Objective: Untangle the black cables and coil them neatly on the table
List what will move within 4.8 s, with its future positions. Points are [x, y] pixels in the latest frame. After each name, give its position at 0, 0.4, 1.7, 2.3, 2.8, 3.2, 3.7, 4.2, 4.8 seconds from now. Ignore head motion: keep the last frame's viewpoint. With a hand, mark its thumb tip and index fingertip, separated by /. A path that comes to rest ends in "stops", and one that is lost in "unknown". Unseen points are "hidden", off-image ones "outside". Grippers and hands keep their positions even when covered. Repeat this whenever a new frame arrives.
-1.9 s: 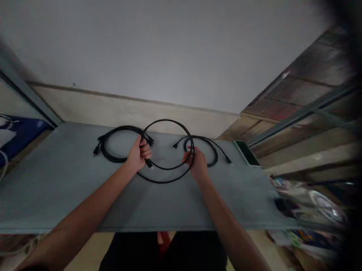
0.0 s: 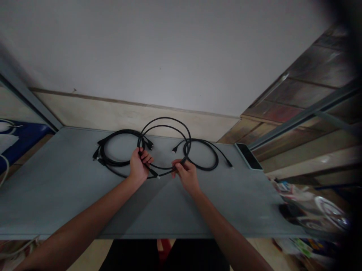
black cable with plugs: [162, 148] [163, 152] [167, 159] [169, 161] [170, 161] [169, 182] [167, 205] [167, 203] [166, 196]
left hand: [143, 147]/[141, 151] [146, 147]/[145, 152] [147, 140]/[156, 149] [150, 142]/[150, 152] [152, 143]/[154, 155] [159, 154]/[161, 158] [173, 171]/[175, 172] [173, 172]/[176, 170] [166, 168]/[166, 165]
right hand: [174, 163]/[172, 163] [162, 184]/[160, 162] [190, 153]/[183, 153] [192, 152]/[187, 149] [193, 151]/[186, 149] [183, 160]/[177, 163] [170, 167]/[171, 172] [172, 163]/[171, 173] [171, 169]/[167, 169]

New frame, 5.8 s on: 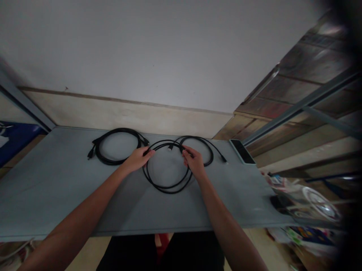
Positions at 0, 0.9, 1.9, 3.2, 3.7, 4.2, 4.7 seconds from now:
black cable with plugs: [167, 166] [167, 169] [133, 145] [120, 145] stops
black cable with plugs: [197, 151] [197, 151] [197, 151] [197, 151] [194, 156] [191, 185] [194, 175]
left hand: [155, 151]/[151, 157] [151, 153]/[152, 149] [117, 133]/[120, 129] [106, 129]/[106, 128] [167, 158]/[168, 149] [153, 183]/[154, 186] [159, 161]/[160, 160]
right hand: [182, 151]/[181, 146] [180, 152]/[179, 149] [155, 142]/[153, 131] [174, 137]/[171, 133] [194, 144]/[190, 141] [190, 177]/[186, 178] [198, 156]/[193, 154]

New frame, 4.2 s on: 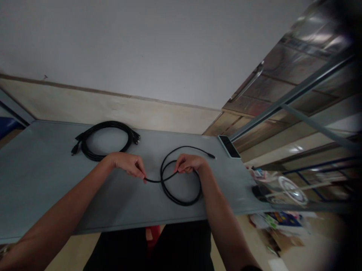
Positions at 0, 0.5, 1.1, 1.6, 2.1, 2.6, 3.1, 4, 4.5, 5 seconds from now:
black cable with plugs: [181, 178] [184, 169] [185, 164] [191, 170] [191, 167] [188, 162] [189, 171] [183, 166] [180, 156] [173, 173]
left hand: [143, 177]/[144, 180] [149, 155]/[151, 155] [148, 149]/[149, 149] [147, 160]/[151, 160] [150, 166]/[154, 164] [149, 149]/[150, 147] [153, 157]/[154, 159] [152, 146]/[153, 146] [135, 131]/[136, 133] [152, 149]/[151, 150]
right hand: [180, 171]/[176, 172] [188, 150]/[183, 149] [194, 145]/[190, 143] [199, 150]/[193, 144] [196, 156]/[192, 156] [201, 145]/[198, 138] [191, 164]/[188, 165] [185, 156]/[180, 154] [194, 145]/[191, 138] [180, 160]/[175, 160]

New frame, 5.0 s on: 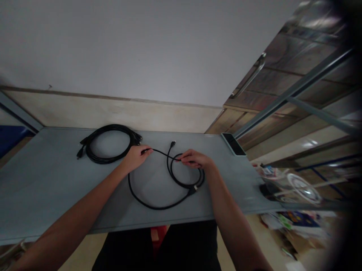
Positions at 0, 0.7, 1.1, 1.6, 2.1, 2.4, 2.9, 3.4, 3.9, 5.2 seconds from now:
black cable with plugs: [175, 173] [170, 164] [168, 169] [170, 166] [172, 174] [174, 163] [174, 174] [171, 163] [171, 170] [169, 180]
left hand: [153, 150]/[152, 151] [147, 145]/[147, 142] [140, 140]/[143, 139] [144, 148]/[146, 143] [140, 144]/[142, 136] [138, 138]/[142, 138] [144, 147]/[143, 142] [133, 135]/[134, 134] [144, 155]/[146, 148] [142, 145]/[141, 138]
right hand: [181, 160]/[177, 160] [187, 145]/[184, 141] [187, 147]/[182, 139] [190, 144]/[190, 143] [189, 152]/[185, 146] [204, 140]/[206, 141] [196, 160]/[196, 163] [208, 140]/[207, 136] [198, 144]/[195, 141] [200, 160]/[196, 161]

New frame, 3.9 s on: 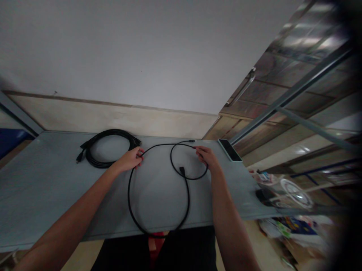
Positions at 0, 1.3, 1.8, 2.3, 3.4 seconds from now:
black cable with plugs: [169, 175] [167, 185] [162, 173] [164, 186] [161, 177]
left hand: [143, 160]/[145, 153] [142, 150]/[141, 143] [126, 135]/[126, 136] [135, 141]/[137, 142] [117, 132]/[118, 130]
right hand: [196, 149]/[193, 147] [198, 165]/[193, 166] [207, 147]/[206, 142] [194, 155]/[191, 152] [202, 150]/[200, 146]

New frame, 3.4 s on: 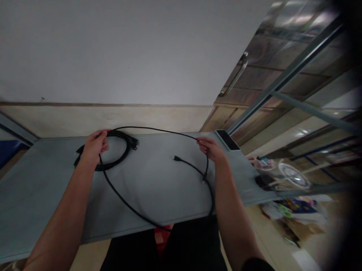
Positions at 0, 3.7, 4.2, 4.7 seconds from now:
black cable with plugs: [160, 173] [120, 185] [121, 184] [130, 188]
right hand: [199, 143]/[196, 139] [203, 147]/[199, 142] [206, 145]/[204, 144] [209, 146]/[215, 142]

